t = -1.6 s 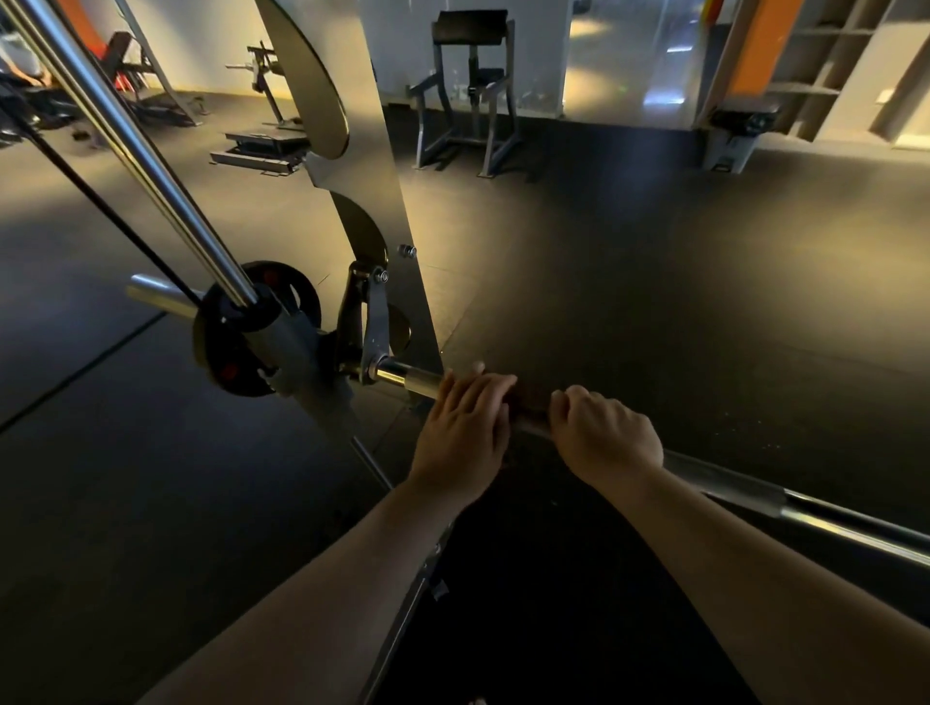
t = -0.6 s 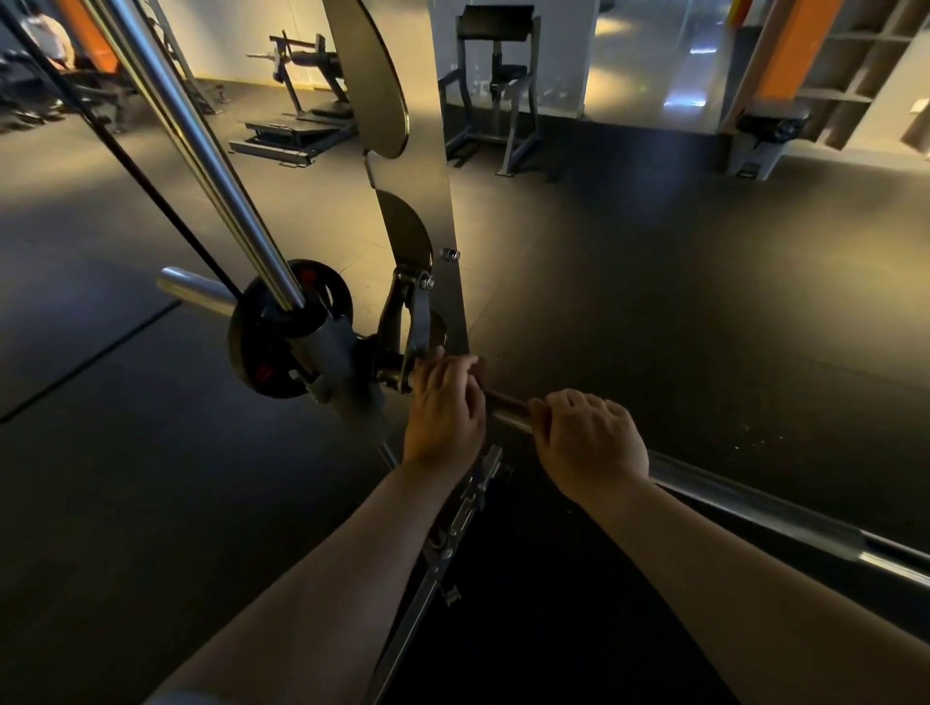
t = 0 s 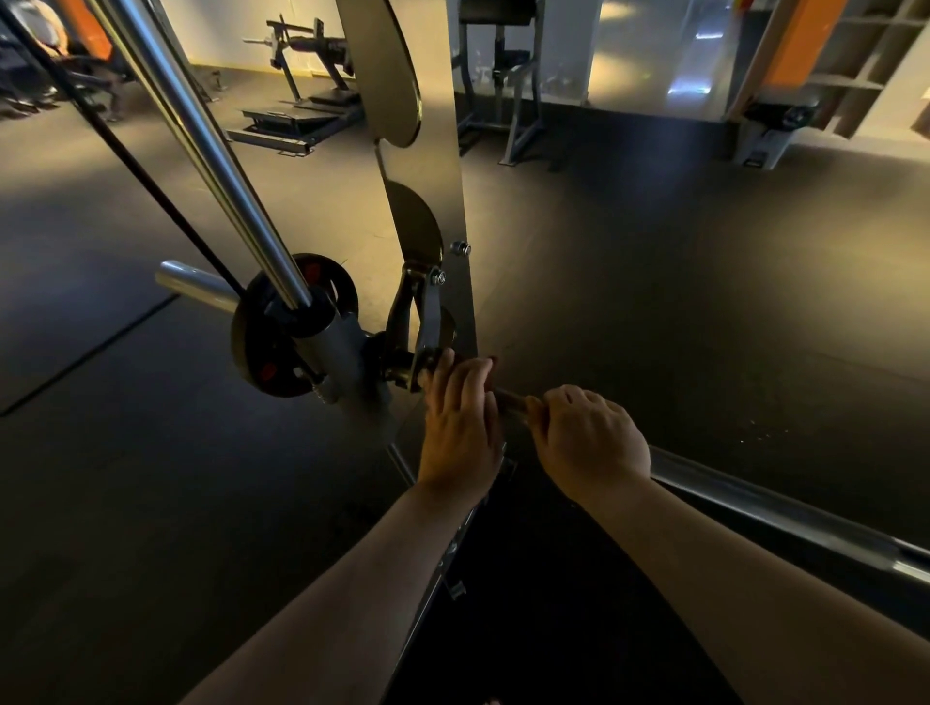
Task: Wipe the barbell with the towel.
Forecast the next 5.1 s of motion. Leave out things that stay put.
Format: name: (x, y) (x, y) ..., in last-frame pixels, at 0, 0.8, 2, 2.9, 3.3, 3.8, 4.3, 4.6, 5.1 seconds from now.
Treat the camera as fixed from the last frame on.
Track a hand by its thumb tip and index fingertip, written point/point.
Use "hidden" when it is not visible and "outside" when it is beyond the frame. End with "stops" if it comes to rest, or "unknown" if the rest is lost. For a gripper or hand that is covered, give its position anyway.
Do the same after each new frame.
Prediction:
dark red towel: (488, 365) (483, 369) (526, 391) (586, 414) (602, 414) (617, 420) (653, 454) (614, 419) (657, 432)
left hand: (483, 394)/(484, 367) (483, 379)/(484, 368) (512, 407)/(508, 372) (574, 425)/(573, 402) (601, 427)/(594, 411) (619, 443)/(603, 411) (647, 446)/(637, 429) (613, 427)/(604, 421) (658, 446)/(653, 435)
right hand: (532, 400)/(547, 419) (532, 402)/(550, 418) (580, 419)/(590, 435) (627, 439)/(634, 450) (643, 451)/(645, 456) (669, 448)/(679, 467) (666, 471)/(672, 462) (696, 460)/(710, 486) (705, 479)/(715, 481)

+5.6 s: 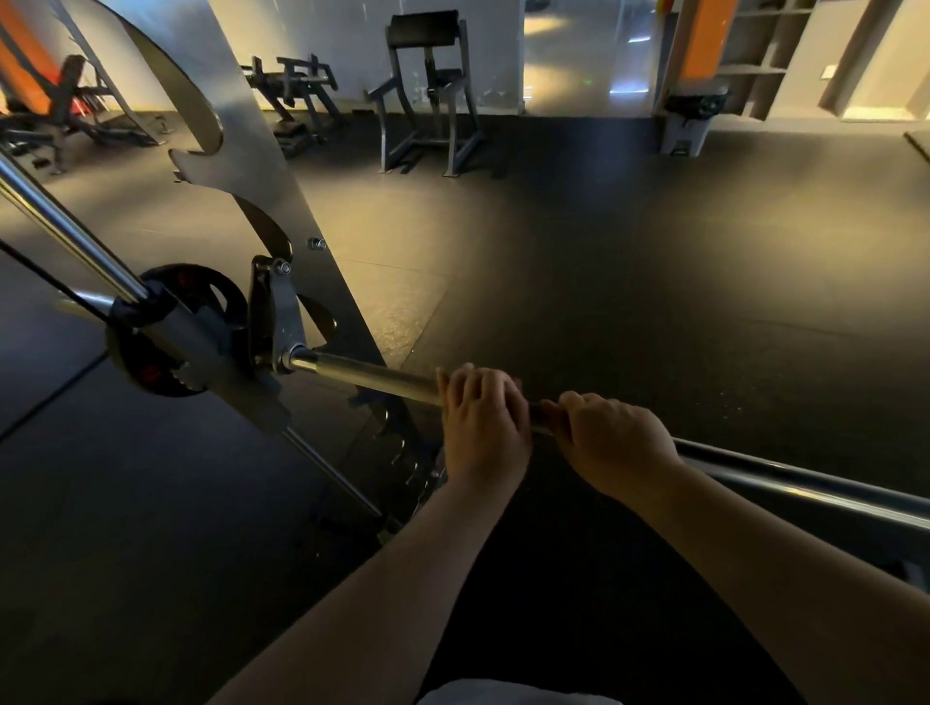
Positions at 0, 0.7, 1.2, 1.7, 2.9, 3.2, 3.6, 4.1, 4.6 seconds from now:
dark red towel: (519, 390) (515, 390) (530, 391) (533, 392) (609, 413) (575, 402) (616, 413) (590, 411) (552, 399)
left hand: (515, 395)/(515, 391) (500, 388)/(499, 391) (520, 394)/(523, 394) (530, 405)/(529, 394) (610, 441)/(598, 401) (597, 425)/(584, 398) (632, 434)/(610, 402) (625, 429)/(575, 398) (561, 417)/(517, 394)
right hand: (549, 424)/(559, 423) (549, 411)/(566, 421) (549, 410)/(566, 423) (579, 415)/(607, 436) (638, 449)/(635, 433) (633, 386)/(631, 414) (642, 403)/(639, 419) (640, 412)/(628, 426) (598, 409)/(586, 425)

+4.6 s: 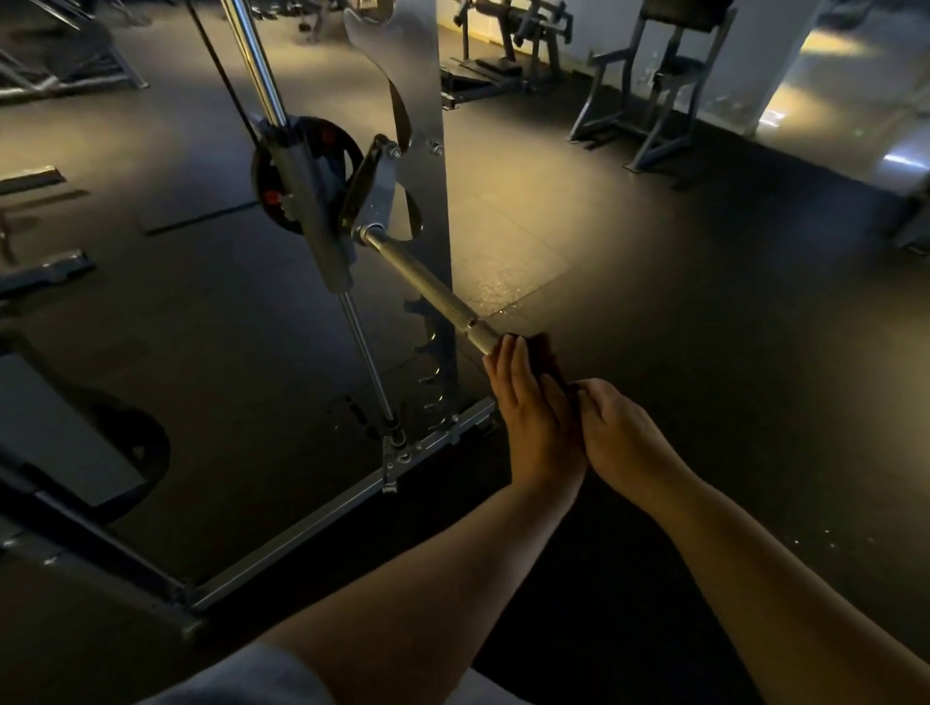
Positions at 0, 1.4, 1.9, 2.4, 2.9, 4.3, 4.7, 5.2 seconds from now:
dark red towel: (543, 360) (469, 319) (458, 299) (446, 293) (430, 284) (399, 245) (386, 235) (396, 229)
left hand: (542, 379)/(516, 341) (476, 337)/(440, 309) (458, 315)/(425, 288) (453, 308)/(420, 290) (443, 297)/(409, 281) (407, 255)/(374, 244) (399, 244)/(364, 233) (408, 245)/(378, 217)
right hand: (576, 386)/(559, 396) (506, 346)/(487, 320) (507, 356)/(487, 333) (496, 348)/(484, 313) (494, 349)/(484, 315) (459, 320)/(447, 291) (451, 313)/(445, 284) (451, 317)/(446, 281)

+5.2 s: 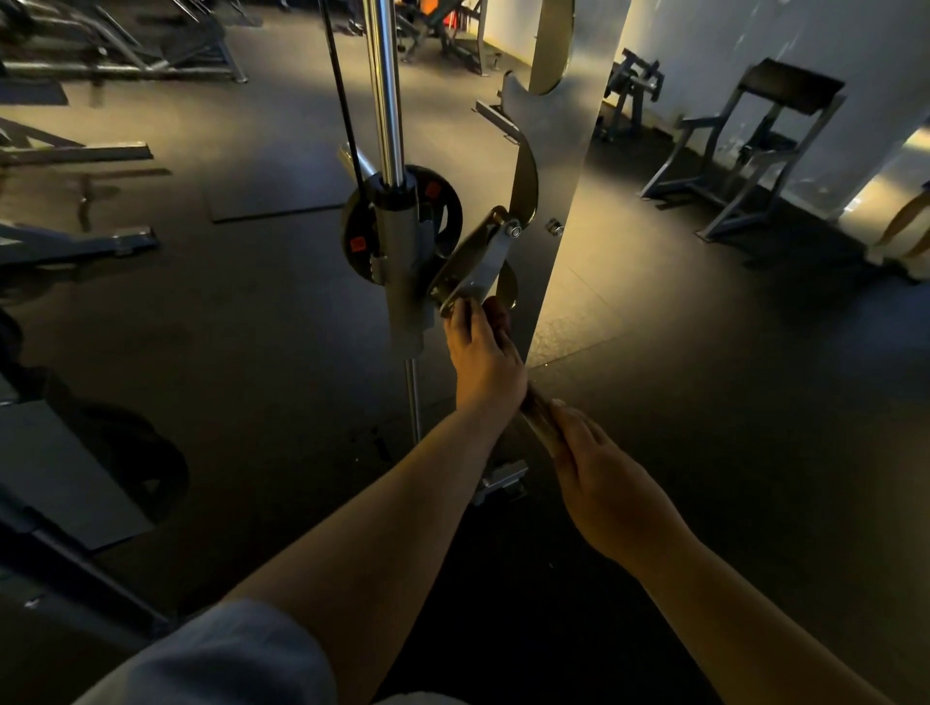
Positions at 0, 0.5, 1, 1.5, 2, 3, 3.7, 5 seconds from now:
dark red towel: (496, 313) (503, 317) (497, 312) (508, 336) (497, 330) (511, 364) (520, 373) (601, 473)
left hand: (506, 334)/(476, 295) (502, 336)/(490, 303) (495, 330)/(480, 299) (513, 355)/(488, 315) (503, 346)/(464, 315) (525, 385)/(478, 350) (533, 392)/(485, 360) (610, 498)/(557, 447)
right hand: (552, 449)/(551, 397) (553, 444)/(549, 395) (553, 446)/(551, 394) (553, 444)/(549, 392) (553, 442)/(548, 391) (568, 459)/(560, 412) (614, 522)/(603, 464) (693, 623)/(664, 558)

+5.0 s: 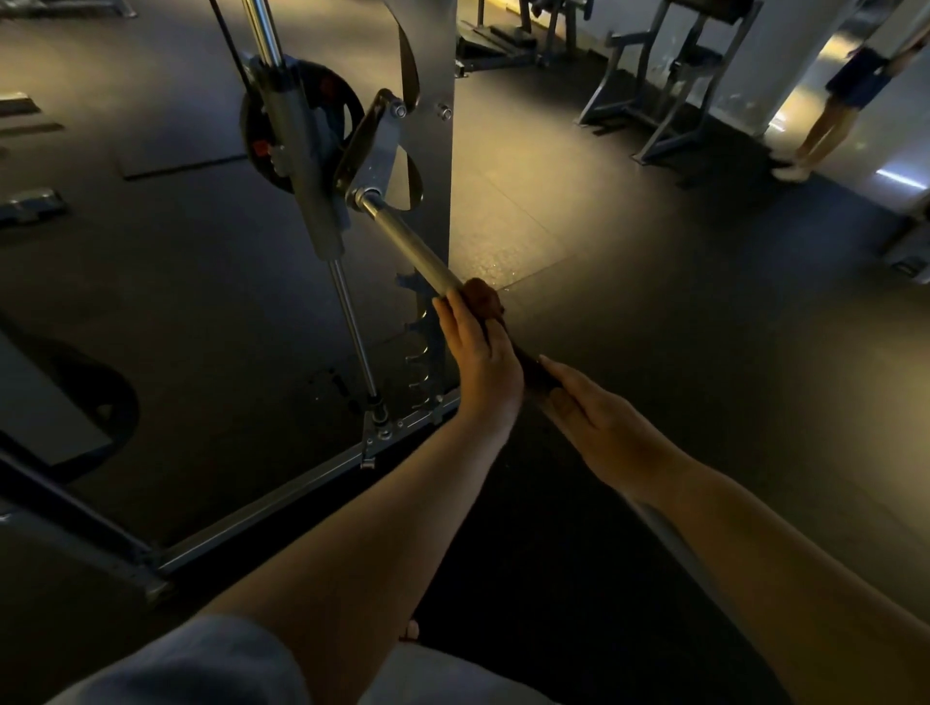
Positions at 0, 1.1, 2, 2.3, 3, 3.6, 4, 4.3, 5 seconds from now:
dark red towel: (484, 304) (518, 342) (538, 370) (518, 343) (451, 269) (421, 243) (392, 209) (383, 195) (415, 208)
left hand: (491, 320)/(448, 289) (526, 362)/(479, 323) (547, 383)/(498, 344) (523, 365)/(481, 330) (454, 281)/(416, 255) (427, 259)/(389, 239) (404, 222)/(371, 202) (385, 203)/(356, 186) (412, 215)/(418, 205)
right hand: (547, 389)/(532, 356) (590, 423)/(567, 388) (583, 423)/(556, 378) (554, 402)/(530, 355) (500, 345)/(483, 301) (467, 311)/(449, 265) (459, 306)/(440, 253) (454, 301)/(440, 254) (451, 302)/(445, 256)

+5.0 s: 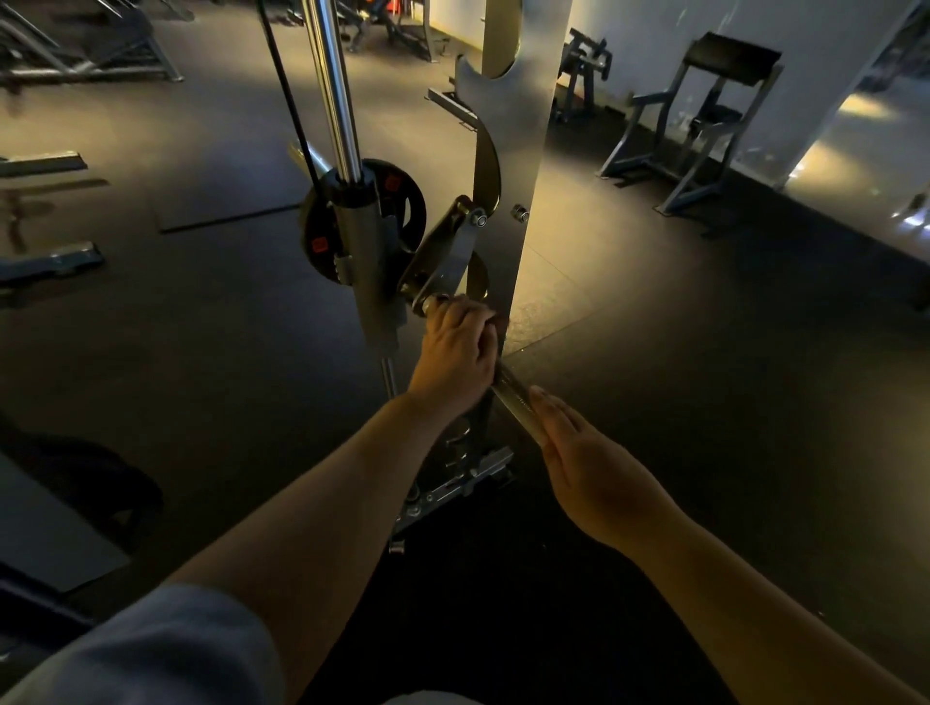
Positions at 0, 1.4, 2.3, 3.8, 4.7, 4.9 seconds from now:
dark red towel: (491, 321) (606, 452) (651, 499) (739, 635) (712, 615) (762, 684)
left hand: (489, 331)/(492, 315) (596, 453)/(600, 428) (663, 534)/(655, 487) (753, 669)/(704, 604) (733, 637)/(660, 586) outside/(721, 646)
right hand: (542, 442)/(532, 384) (614, 525)/(606, 465) (725, 653)/(718, 568) outside/(808, 682) outside outside/(821, 697)

